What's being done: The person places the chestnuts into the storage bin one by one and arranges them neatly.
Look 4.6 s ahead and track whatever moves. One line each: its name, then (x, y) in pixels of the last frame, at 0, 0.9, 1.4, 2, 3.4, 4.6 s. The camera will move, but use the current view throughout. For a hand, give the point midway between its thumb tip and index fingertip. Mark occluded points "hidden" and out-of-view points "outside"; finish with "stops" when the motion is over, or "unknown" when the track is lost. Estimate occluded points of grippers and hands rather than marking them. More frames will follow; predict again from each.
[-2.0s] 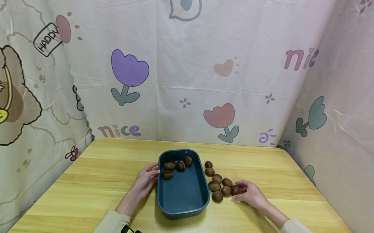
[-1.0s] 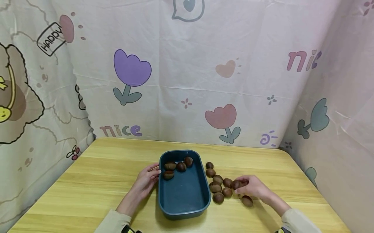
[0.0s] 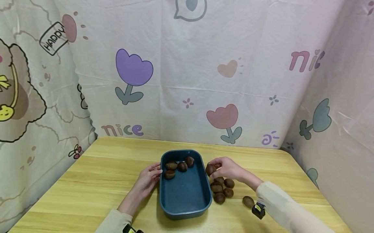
brown chestnut: (211, 170) (183, 170) (180, 174) stops
right hand: (206, 173) (178, 174) (175, 177) (177, 178) (212, 169) (212, 190)

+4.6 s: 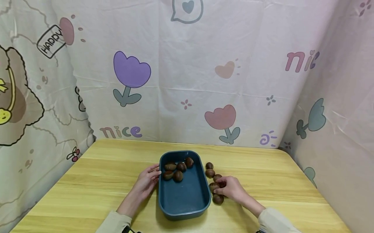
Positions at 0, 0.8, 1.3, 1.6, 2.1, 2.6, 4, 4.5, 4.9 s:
brown chestnut: (214, 188) (216, 180) (212, 174) (213, 170) (205, 163) (196, 165) (185, 171) (186, 174) (188, 175)
right hand: (211, 191) (212, 184) (210, 177) (208, 171) (200, 166) (190, 169) (180, 175) (180, 170) (189, 155)

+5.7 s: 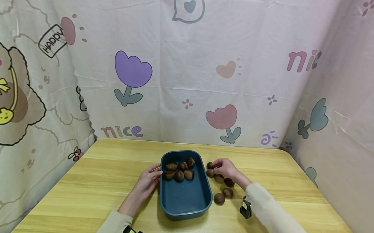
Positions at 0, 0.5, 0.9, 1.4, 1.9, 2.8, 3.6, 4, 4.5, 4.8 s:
brown chestnut: (211, 173) (210, 172) (211, 172) (210, 172) (209, 170) (208, 159) (179, 162) (167, 167) (169, 173) (168, 176)
right hand: (209, 171) (208, 176) (207, 176) (206, 178) (206, 176) (205, 162) (175, 167) (162, 172) (165, 178) (165, 183)

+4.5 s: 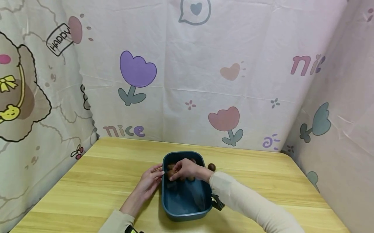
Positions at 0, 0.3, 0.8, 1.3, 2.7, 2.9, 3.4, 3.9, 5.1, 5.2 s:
brown chestnut: (171, 173) (171, 177) (170, 179) (170, 183) stops
brown chestnut: (221, 181) (221, 181) (221, 181) (221, 181) (221, 181) (221, 181) (221, 180) (220, 180) (214, 167) (213, 167)
right hand: (167, 178) (167, 183) (166, 184) (168, 182) (212, 166) (215, 173) (217, 183) (216, 184) (211, 171) (210, 170)

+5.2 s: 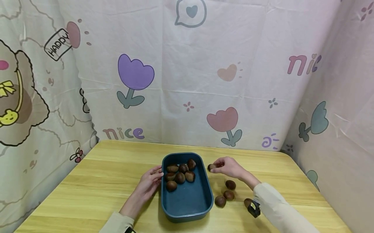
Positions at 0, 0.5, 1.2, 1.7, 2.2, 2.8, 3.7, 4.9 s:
brown chestnut: (212, 168) (204, 168) (191, 177) (184, 183) (181, 188) stops
right hand: (209, 171) (200, 171) (187, 179) (179, 185) (177, 189) (178, 187) (203, 159) (228, 186)

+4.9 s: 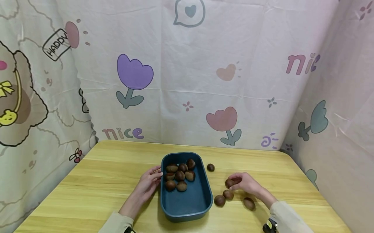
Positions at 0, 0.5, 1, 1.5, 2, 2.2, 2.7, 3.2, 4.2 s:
brown chestnut: (230, 184) (230, 183) (230, 184) (228, 179) (217, 174) (214, 172) (200, 174) (189, 182) (190, 183)
right hand: (227, 186) (225, 187) (226, 188) (223, 183) (212, 178) (208, 175) (195, 177) (184, 185) (183, 184)

